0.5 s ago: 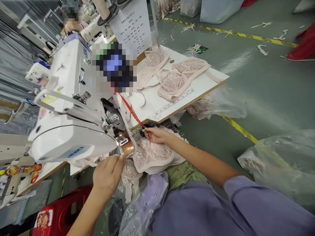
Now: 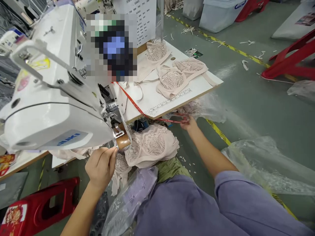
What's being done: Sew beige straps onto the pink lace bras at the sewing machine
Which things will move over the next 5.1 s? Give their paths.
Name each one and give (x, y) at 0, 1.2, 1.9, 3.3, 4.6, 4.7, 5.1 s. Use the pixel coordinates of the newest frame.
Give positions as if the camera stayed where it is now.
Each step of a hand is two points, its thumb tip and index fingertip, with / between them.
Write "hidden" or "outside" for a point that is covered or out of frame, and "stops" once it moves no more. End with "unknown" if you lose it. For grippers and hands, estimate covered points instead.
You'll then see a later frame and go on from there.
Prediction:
thread snips on red ribbon: (184, 118) (128, 153) (146, 141) (177, 128) (136, 130) stops
left hand: (115, 151)/(115, 150) (118, 154)/(120, 155) (111, 140)/(112, 145) (123, 151)/(124, 149) (117, 140)/(120, 148) stops
right hand: (189, 111)/(186, 114) (125, 148)/(125, 160) (138, 146)/(145, 150) (164, 140)/(170, 144) (169, 132)/(169, 124) (168, 132)/(169, 124) (155, 134)/(154, 131)

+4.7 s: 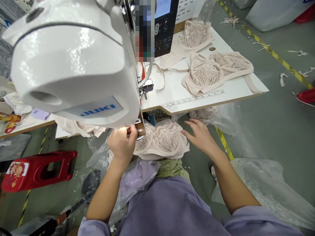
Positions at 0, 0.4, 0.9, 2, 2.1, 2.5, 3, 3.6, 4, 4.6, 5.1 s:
pink lace bra: (160, 140) (160, 140) (160, 140) (160, 140) (160, 140) (160, 140) (161, 144) (142, 148) (144, 143) (145, 142) (149, 142)
left hand: (130, 125)/(131, 136) (131, 125)/(130, 136) (125, 127)/(127, 134) (127, 141)/(129, 137) (126, 142)/(127, 139) (131, 153)/(134, 152) (156, 159)/(158, 156) (128, 136)/(127, 138) (124, 127)/(125, 125) (122, 127)/(122, 130) (146, 157)/(129, 137)
right hand: (183, 130)/(185, 122) (172, 129)/(169, 126) (135, 122)/(130, 125) (153, 115)/(152, 119) (156, 114)/(156, 119) (170, 129)/(170, 118) (175, 137)/(178, 140) (138, 136)/(151, 142) (134, 127)/(149, 130) (137, 125)/(151, 129) (145, 124)/(157, 131)

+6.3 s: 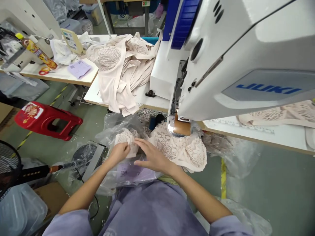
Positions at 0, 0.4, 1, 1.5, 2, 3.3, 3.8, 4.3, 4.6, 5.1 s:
pink lace bra: (126, 140) (164, 176) (210, 176) (201, 138) (197, 135) (212, 180) (218, 182) (227, 185) (234, 187) (197, 138)
left hand: (130, 148)/(128, 153) (148, 150)/(147, 153) (200, 170)/(183, 173) (174, 118)/(163, 125) (172, 118)/(163, 122) (196, 180)/(184, 170) unknown
right hand: (134, 163)/(132, 145) (162, 183)/(158, 169) (198, 182)/(189, 144) (190, 123)/(193, 133) (194, 123)/(185, 120) (207, 179)/(197, 179) (262, 24)/(275, 14) (276, 20)/(296, 13) (219, 172)/(195, 149) (189, 132)/(193, 137)

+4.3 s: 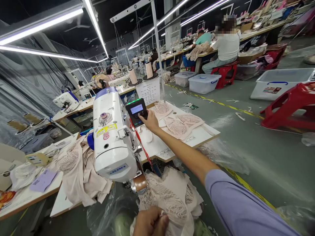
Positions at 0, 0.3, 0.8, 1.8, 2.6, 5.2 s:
pink lace bra: outside outside (146, 202) (145, 192) (148, 188) (155, 195)
right hand: (141, 116)/(146, 111) (161, 222)/(150, 208) (146, 189)/(153, 191) (143, 179)/(143, 172) (162, 168)/(161, 171) (176, 178)/(185, 183)

